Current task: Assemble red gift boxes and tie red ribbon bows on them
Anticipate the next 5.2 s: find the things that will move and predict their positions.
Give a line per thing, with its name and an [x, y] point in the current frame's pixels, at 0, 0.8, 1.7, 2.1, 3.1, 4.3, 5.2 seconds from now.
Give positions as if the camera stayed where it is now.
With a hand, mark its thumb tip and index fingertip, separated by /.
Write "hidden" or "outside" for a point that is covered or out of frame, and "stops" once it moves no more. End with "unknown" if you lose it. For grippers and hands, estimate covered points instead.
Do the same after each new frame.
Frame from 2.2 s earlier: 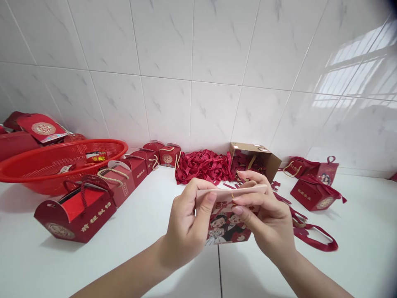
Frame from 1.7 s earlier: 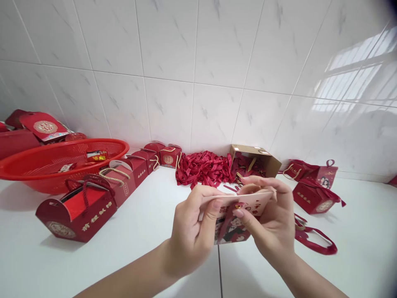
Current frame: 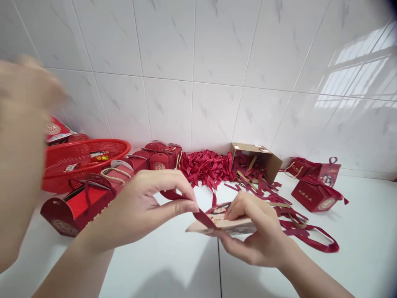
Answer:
pink and red gift box with cartoon couple: [225, 219] [222, 215] [232, 208] [228, 206] [230, 208] [224, 206] [215, 226]
short dark red handle strap: [197, 213] [205, 207] [209, 216] [212, 221] [225, 242] [224, 219] [218, 212]
left hand: [194, 204]/[194, 205] [198, 195]/[221, 190] [220, 210]/[228, 207] [211, 214]/[229, 213] [211, 222]/[235, 208] [209, 201]/[220, 208] [206, 204]/[210, 216]
right hand: [223, 228]/[234, 226] [224, 231]/[238, 232] [227, 222]/[239, 223] [228, 217]/[238, 219] [236, 223]/[233, 225] [229, 214]/[217, 203] [227, 217]/[222, 207]

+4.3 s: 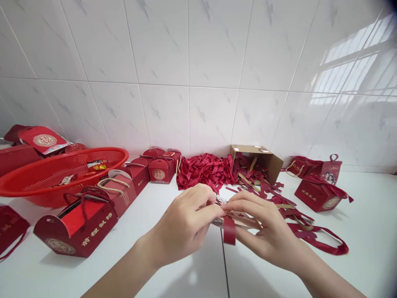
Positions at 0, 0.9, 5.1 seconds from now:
pink and red gift box with cartoon couple: [228, 215] [223, 238] [295, 174]
red gift box with gold cord handle: [120, 192] [120, 192] [148, 217]
short dark red handle strap: [230, 230] [226, 222] [299, 158]
left hand: [212, 210]/[224, 218] [209, 214]/[214, 227] [169, 178]/[173, 169]
right hand: [234, 224]/[221, 213] [232, 227]/[226, 216] [254, 214]/[245, 215]

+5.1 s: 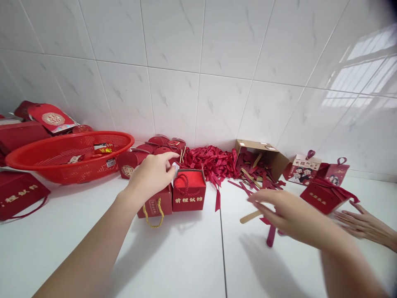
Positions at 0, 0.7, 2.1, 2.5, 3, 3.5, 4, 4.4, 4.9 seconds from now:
red gift box with red cord handle: [189, 190] [180, 194] [208, 213] [207, 213] [211, 217] [209, 217] [210, 217] [207, 214] [210, 220]
red gift box with gold cord handle: [156, 199] [151, 182] stops
long red satin ribbon: [218, 197] [216, 193] [249, 241] [244, 240] [240, 236] [238, 234] [233, 234] [271, 218] [235, 226]
left hand: [176, 165]/[179, 157] [180, 184]/[182, 182] [187, 232]/[182, 232] [180, 223]/[169, 234] [209, 200]/[218, 202] [210, 201]/[218, 206] [211, 183]/[220, 181] [199, 185]/[200, 188] [203, 192]/[201, 191]
right hand: [258, 207]/[248, 207] [223, 196]/[219, 198] [231, 210]/[243, 221] [228, 206]/[241, 216] [224, 200]/[235, 211] [224, 205]/[234, 216] [221, 192]/[219, 192] [355, 191]/[343, 193] [220, 196]/[225, 204]

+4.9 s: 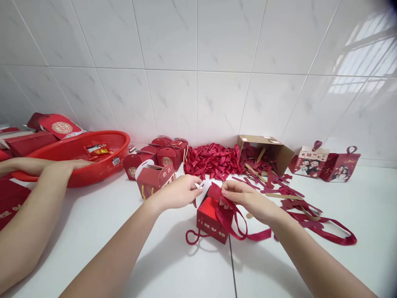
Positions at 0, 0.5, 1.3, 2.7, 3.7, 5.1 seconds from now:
red gift box with red cord handle: [215, 215] [220, 222] [220, 221] [220, 219] [229, 223] [235, 228]
long red satin ribbon: [238, 220] [242, 227] [242, 225] [243, 219] [229, 204] [232, 203]
left hand: [206, 189]/[205, 188] [208, 199]/[209, 193] [209, 200]/[210, 197] [196, 179]/[195, 176] [210, 199]/[192, 208] [190, 165]/[199, 169]
right hand: [223, 192]/[228, 199] [218, 203]/[225, 208] [223, 205]/[226, 210] [247, 197]/[251, 207] [265, 208]/[265, 220] [284, 180]/[271, 177]

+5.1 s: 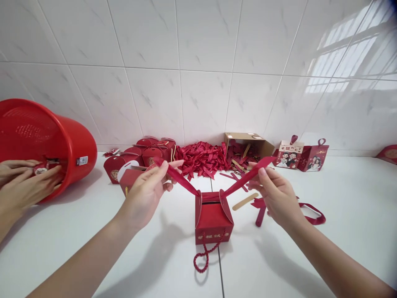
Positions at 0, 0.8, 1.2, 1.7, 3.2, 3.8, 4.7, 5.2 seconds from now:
red gift box with red cord handle: [213, 219] [213, 223] [214, 223] [209, 234] [208, 224] [209, 225] [208, 223] [212, 226]
long red satin ribbon: [212, 196] [238, 190] [236, 183] [212, 154] [208, 210] [209, 212] [208, 211] [209, 207]
left hand: [169, 162]/[180, 166] [198, 153]/[203, 160] [194, 144]/[197, 142] [209, 144]/[206, 170] [123, 220]/[122, 227] [199, 211]/[198, 203] [189, 200]/[185, 205] [196, 205]/[201, 217]
right hand: [259, 171]/[249, 170] [262, 148]/[255, 151] [255, 144]/[246, 147] [220, 151]/[217, 155] [284, 210]/[288, 219] [216, 224]/[214, 201] [230, 206]/[237, 211] [232, 198]/[231, 207]

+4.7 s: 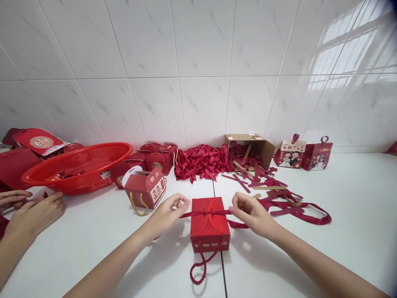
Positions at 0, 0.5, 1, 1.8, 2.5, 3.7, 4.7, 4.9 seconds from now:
red gift box with red cord handle: [209, 224] [214, 226] [214, 238] [212, 238] [211, 234] [207, 235] [329, 172] [329, 172]
long red satin ribbon: [209, 213] [211, 209] [209, 214] [209, 215] [208, 213] [208, 216] [332, 161] [332, 161]
left hand: [190, 202]/[187, 207] [197, 207]/[202, 219] [198, 223]/[209, 222] [207, 220]/[213, 226] [198, 207]/[198, 222] [187, 205]/[194, 217] [172, 203]/[171, 193] [156, 189]/[140, 171]
right hand: [231, 208]/[238, 212] [232, 199]/[232, 209] [209, 221]/[205, 225] [216, 227]/[215, 228] [224, 214]/[227, 219] [230, 265]/[218, 199] [292, 181]/[306, 177] [282, 179]/[292, 173]

